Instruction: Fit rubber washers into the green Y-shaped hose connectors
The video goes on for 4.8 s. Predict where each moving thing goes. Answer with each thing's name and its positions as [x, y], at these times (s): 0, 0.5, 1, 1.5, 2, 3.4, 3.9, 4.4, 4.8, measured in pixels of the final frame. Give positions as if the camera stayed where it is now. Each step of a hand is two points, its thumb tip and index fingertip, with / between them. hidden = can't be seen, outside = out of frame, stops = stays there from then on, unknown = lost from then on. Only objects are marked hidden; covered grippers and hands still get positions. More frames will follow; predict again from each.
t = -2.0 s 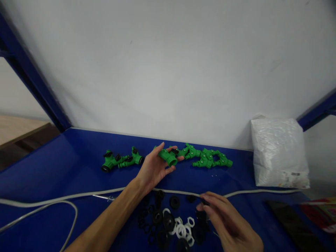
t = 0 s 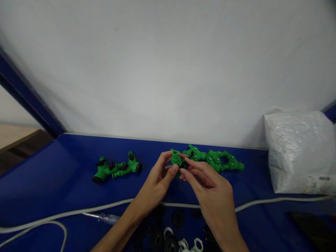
green Y-shaped hose connector: [176, 160] [177, 163] [179, 162] [175, 162] [169, 163] [165, 165] [163, 165] [164, 166] [168, 169]
small black valve knob: [185, 165] [184, 167] [178, 163] [172, 160] [166, 157] [164, 156] [163, 156] [164, 157] [169, 162]
small silver screw: hidden hidden hidden hidden hidden hidden hidden [221, 218] [169, 170]
left hand: [181, 165]/[181, 155] [180, 168]/[185, 154] [181, 169]/[186, 155] [185, 167]/[184, 158] [162, 154]/[174, 151] [162, 153]/[172, 150] [159, 152]/[172, 150] [159, 151]/[173, 150] [166, 156]/[177, 153]
right hand: [182, 170]/[183, 161] [182, 170]/[182, 161] [183, 168]/[181, 163] [185, 171]/[180, 162] [204, 160]/[196, 158] outside/[217, 246] unknown

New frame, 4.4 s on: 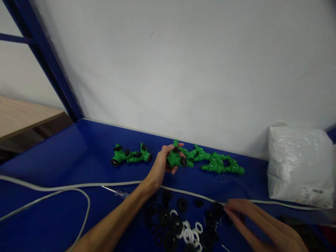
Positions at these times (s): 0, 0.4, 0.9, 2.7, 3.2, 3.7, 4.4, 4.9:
green Y-shaped hose connector: [176, 157] [179, 160] [182, 161] [182, 166] [184, 166] [187, 164] [189, 168] [189, 167]
small black valve knob: [176, 150] [181, 155] [184, 159] hidden hidden hidden hidden hidden
small silver screw: [223, 204] [184, 158] [183, 159] hidden hidden hidden hidden hidden
red-handled screwdriver: [227, 250] [227, 250] [227, 250] [227, 250] [242, 225] [255, 202] [225, 180] [222, 178]
left hand: [173, 144]/[184, 146] [180, 149]/[187, 148] [183, 153]/[189, 152] [186, 154]/[190, 152] [187, 154]/[191, 151] [193, 157]/[193, 152] [192, 159]/[191, 148] [192, 157]/[191, 148]
right hand: [232, 220]/[221, 210] [189, 161]/[186, 162] [186, 160]/[185, 161] unknown

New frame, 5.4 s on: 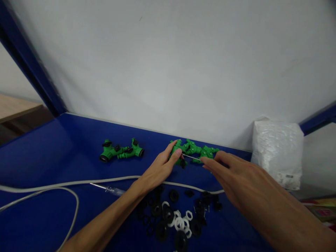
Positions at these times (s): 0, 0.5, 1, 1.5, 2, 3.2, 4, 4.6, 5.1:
green Y-shaped hose connector: [178, 153] [177, 153] [176, 154] [176, 153] [175, 153] [172, 153] [166, 153] stops
red-handled screwdriver: [204, 161] [207, 162] [206, 157] [204, 154] [203, 153] [199, 149] [193, 147] [191, 146] [190, 144]
left hand: [181, 149]/[179, 140] [180, 148]/[178, 140] [181, 149]/[178, 140] [181, 149]/[177, 140] [180, 149]/[177, 141] [174, 141]/[179, 145] [168, 137]/[167, 150] [168, 138]/[166, 151] [169, 139]/[172, 148]
right hand: [224, 172]/[201, 162] [211, 163]/[203, 161] [208, 160]/[205, 164] [214, 158]/[207, 164] [214, 155]/[206, 160] [213, 156]/[195, 152] [207, 152]/[193, 159] [199, 147]/[191, 154] [198, 143]/[192, 151]

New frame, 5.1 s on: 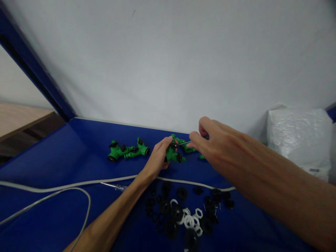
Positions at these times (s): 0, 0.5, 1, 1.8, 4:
right hand: [204, 139]/[197, 148] [199, 142]/[192, 147] [205, 144]/[189, 149] [202, 144]/[198, 152] [197, 146]/[197, 156]

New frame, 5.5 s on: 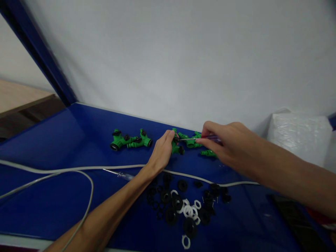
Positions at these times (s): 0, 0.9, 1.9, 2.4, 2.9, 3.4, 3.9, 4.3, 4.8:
red-handled screwdriver: [202, 138] [199, 145] [201, 143] [198, 142] [200, 145] [200, 142] [200, 147] stops
right hand: [199, 138]/[203, 142] [205, 148]/[201, 153] [208, 147]/[195, 144] [213, 150]/[194, 146] [196, 142]/[195, 153] [210, 146]/[202, 149] [209, 150]/[195, 150] [205, 151]/[192, 149] [194, 146]/[193, 152]

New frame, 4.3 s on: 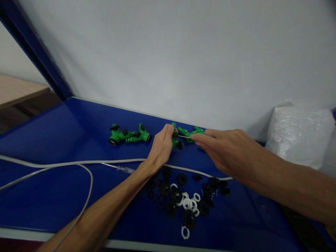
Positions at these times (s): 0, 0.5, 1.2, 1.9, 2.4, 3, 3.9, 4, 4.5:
green Y-shaped hose connector: [175, 139] [176, 139] [177, 140] [177, 142] [174, 138] [172, 134] [189, 144] [195, 150] [204, 154]
small black valve knob: [175, 134] [176, 135] [177, 135] [178, 136] [174, 132] [172, 128] [185, 138] [190, 144] hidden
red-handled screwdriver: [198, 139] [199, 140] [200, 140] [201, 140] [197, 135] [216, 156] [238, 218] stops
left hand: [171, 125]/[177, 135] [172, 125]/[177, 134] [173, 125]/[178, 134] [174, 126]/[179, 136] [168, 124]/[176, 132] [169, 119]/[174, 127] [184, 128]/[188, 131] [188, 133]/[193, 135] [157, 169]/[161, 168]
right hand: [205, 144]/[192, 143] [194, 139]/[194, 146] [208, 150]/[198, 148] [209, 143]/[195, 141] [208, 141]/[193, 139] [217, 160]/[217, 168] [230, 185]/[221, 169] [225, 171]/[213, 156] [209, 151]/[199, 149]

